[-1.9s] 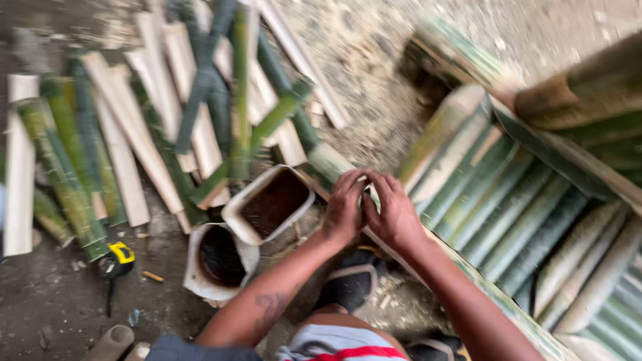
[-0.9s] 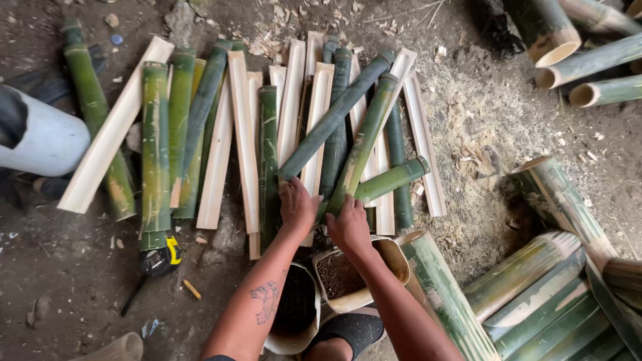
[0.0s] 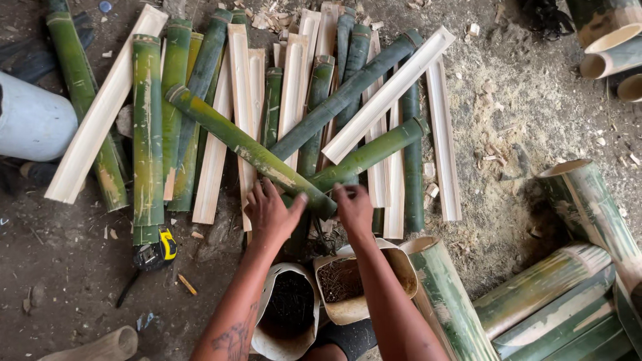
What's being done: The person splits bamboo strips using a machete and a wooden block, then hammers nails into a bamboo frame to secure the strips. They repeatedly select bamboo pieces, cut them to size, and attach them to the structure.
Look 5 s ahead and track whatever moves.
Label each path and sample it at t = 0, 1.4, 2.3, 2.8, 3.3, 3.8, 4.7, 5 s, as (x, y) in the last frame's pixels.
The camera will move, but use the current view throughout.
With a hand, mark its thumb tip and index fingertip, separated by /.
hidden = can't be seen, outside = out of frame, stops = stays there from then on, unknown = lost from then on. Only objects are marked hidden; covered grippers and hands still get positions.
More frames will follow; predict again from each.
yellow-green bamboo strip: (251, 150) (222, 99) stops
blue-green bamboo strip: (346, 95) (346, 95) (346, 95) (346, 95) (379, 87) (261, 82) (228, 92) (228, 92)
pale split bamboo strip: (389, 95) (389, 95) (389, 95) (389, 95) (415, 105) (338, 106) (291, 123) (291, 123)
wide green bamboo strip: (369, 157) (308, 150) (249, 161) (269, 134) stops
dark green bamboo strip: (353, 80) (353, 80) (353, 80) (353, 80) (353, 80) (408, 121) (368, 138) (356, 139)
left hand: (304, 200)/(264, 174) (277, 184)/(285, 184) (254, 188)/(262, 183) (307, 176)/(287, 157) (342, 153)/(322, 141) (274, 177)/(248, 171) (328, 182)/(303, 150) (294, 164)/(282, 144)
right hand: (338, 175)/(345, 177) (306, 225)/(297, 201) (285, 244)/(286, 233) (360, 204)/(386, 186) (375, 200)/(397, 189) (347, 201)/(360, 188) (350, 203)/(348, 192) (369, 198)/(371, 187)

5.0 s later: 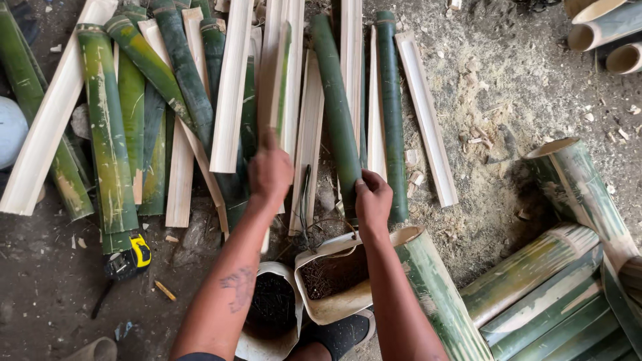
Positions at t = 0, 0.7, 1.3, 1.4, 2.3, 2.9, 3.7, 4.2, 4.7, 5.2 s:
green bamboo strip with node: (276, 85) (254, 96) (231, 98) stops
narrow green bamboo strip: hidden (280, 99) (264, 103) (259, 105) (210, 102) (205, 107) (190, 75) stops
long pale bamboo strip: (55, 108) (55, 108) (55, 108) (55, 108) (55, 108) (55, 108) (55, 108) (55, 108) outside outside
scratched yellow-green bamboo strip: (108, 128) (108, 128) (108, 128) (108, 128) (108, 128) (108, 128) (82, 91) outside stops
green bamboo strip with peeled end: (42, 110) (42, 110) (42, 110) (42, 110) (42, 110) (42, 110) (42, 110) (42, 110) (32, 79) (59, 96)
left hand: (277, 151)/(263, 130) (267, 153)/(246, 121) (254, 144)/(261, 151) (249, 148)/(256, 152) (225, 137)/(228, 157) (221, 155)/(206, 141) (201, 164)/(146, 144) (123, 153)/(85, 146) (109, 133)/(119, 144) (213, 222)/(215, 211)
right hand: (358, 182)/(360, 172) (289, 193)/(312, 163) (282, 202)/(298, 167) (275, 208)/(293, 178) (285, 211)/(277, 179) (282, 186)/(290, 176) (239, 197)/(241, 181) (224, 182)/(233, 166) (221, 193)/(223, 182) (214, 189)/(213, 183)

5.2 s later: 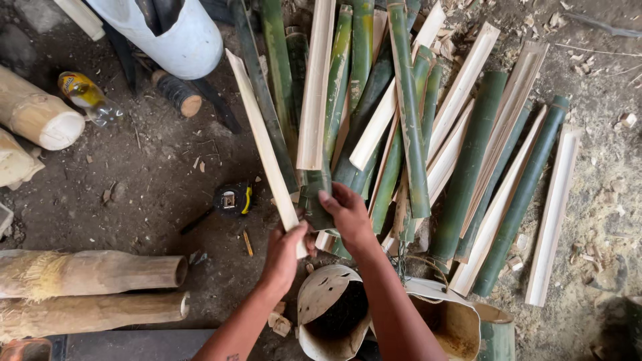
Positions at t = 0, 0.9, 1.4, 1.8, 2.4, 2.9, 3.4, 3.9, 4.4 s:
scratched yellow-green bamboo strip: (337, 85) (337, 85) (337, 85) (337, 85) (337, 85) (337, 85) (337, 85) (249, 166) (215, 180)
green bamboo strip with peeled end: (279, 75) (109, 187) (109, 187) (109, 187) (109, 187) (180, 155) (189, 132) (214, 136) (214, 136)
speckled dark green bamboo strip: (309, 150) (367, 154) (446, 195) (366, 214) (324, 194) (324, 194) (314, 185) (323, 182) (316, 183)
cream split bamboo strip: (265, 150) (235, 113) (112, 203) (112, 203) (143, 144) (141, 138) (160, 148) stops
left hand: (308, 225)/(310, 214) (330, 205)/(277, 180) (401, 285)/(395, 274) (321, 238)/(327, 224) (194, 242)/(183, 224) (212, 228)/(181, 203) (194, 222)/(170, 209) (248, 242)/(230, 228) (213, 238)/(219, 254)
right hand: (326, 196)/(321, 189) (382, 259)/(373, 241) (366, 348)/(371, 333) (353, 328)/(364, 314) (293, 309)/(298, 292) (313, 296)/(322, 281) (319, 300)/(336, 274) (315, 286)/(336, 272) (314, 293)/(328, 277)

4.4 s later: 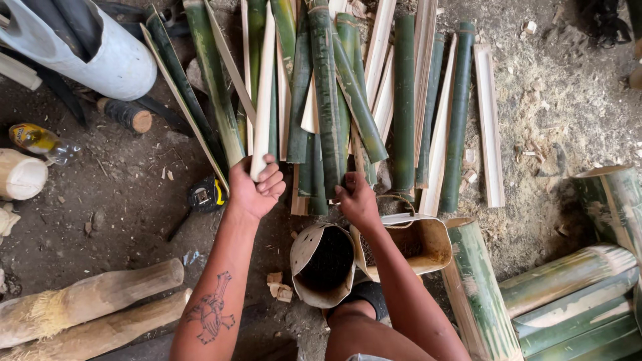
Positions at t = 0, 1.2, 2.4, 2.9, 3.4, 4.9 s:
scratched yellow-green bamboo strip: (264, 90) (296, 149) (321, 123) hidden hidden hidden
speckled dark green bamboo strip: (326, 100) (406, 167) (412, 127) (398, 118) hidden hidden
mottled light green bamboo strip: hidden hidden (351, 125) (351, 125) (351, 125) (418, 169)
left hand: (260, 150)/(269, 158) (404, 219)/(382, 216) (335, 193)/(306, 157) (312, 193)/(300, 181) (296, 173)/(306, 173) (366, 174)/(369, 150)
right hand: (337, 191)/(345, 180) (408, 271)/(401, 262) (435, 194)/(410, 187) (357, 244)/(371, 207) (376, 207)/(394, 190) (424, 199)/(416, 191)

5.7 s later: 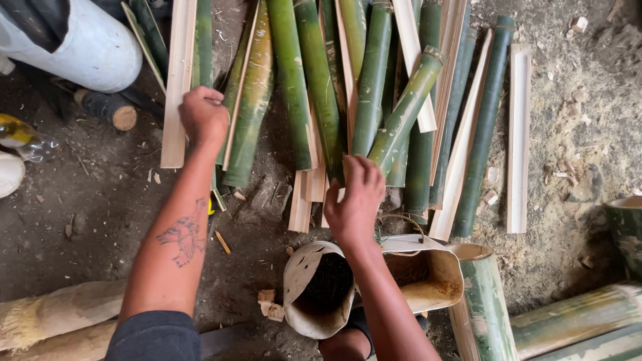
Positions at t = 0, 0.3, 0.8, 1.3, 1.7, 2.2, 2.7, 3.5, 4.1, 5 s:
green bamboo strip with peeled end: (203, 70) (203, 107) stops
mottled light green bamboo strip: (401, 118) (396, 142) (396, 142) (417, 117) (411, 137) stops
broad pale bamboo strip: (251, 100) (259, 71) (246, 108) (233, 102) stops
scratched green bamboo strip: (319, 90) (319, 90) (319, 90) (319, 90) (319, 90) (334, 130) (324, 120) (367, 126) stops
long green bamboo strip: hidden hidden hidden hidden hidden (294, 118) (273, 116) (277, 99) stops
left hand: (217, 103)/(222, 97) (268, 142)/(247, 106) (250, 133)/(248, 120) (325, 175)/(300, 146) (313, 182)/(290, 148) (283, 171)/(291, 176) (267, 158)/(268, 168) (315, 181)/(312, 165) (432, 241)/(434, 233) (444, 173)/(444, 155)
right hand: (338, 179)/(350, 153) (307, 199)/(300, 180) (323, 195)/(312, 164) (370, 178)/(368, 159) (324, 218)/(348, 187) (343, 202)/(335, 187) (333, 209)/(325, 191) (355, 229)/(360, 214) (485, 253)/(489, 246) (465, 223)/(470, 210)

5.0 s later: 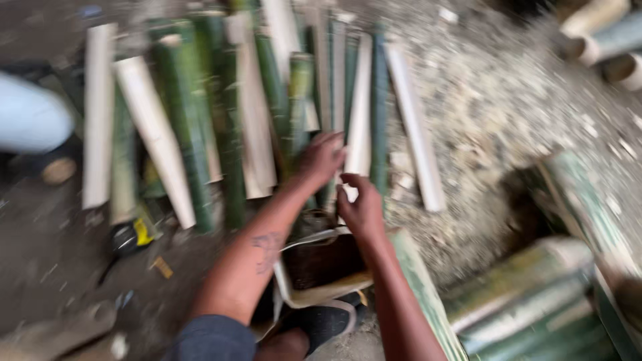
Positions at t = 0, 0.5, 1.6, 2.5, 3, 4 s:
mottled light green bamboo strip: (299, 110) (299, 110) (299, 110) (299, 110) (299, 110) (294, 84)
grey-green bamboo strip: hidden hidden hidden (305, 120) (305, 120) (327, 115)
deep green bamboo strip: hidden hidden hidden (315, 128) (315, 128) (352, 122)
left hand: (341, 152)/(338, 137) (248, 126)/(256, 117) (309, 191)/(280, 167) (362, 216)/(365, 205) (368, 194)/(350, 164) (318, 190)/(298, 151)
right hand: (356, 191)/(359, 178) (253, 154)/(251, 146) (315, 192)/(336, 168) (364, 223)/(366, 210) (382, 202)/(385, 194) (342, 203)/(362, 174)

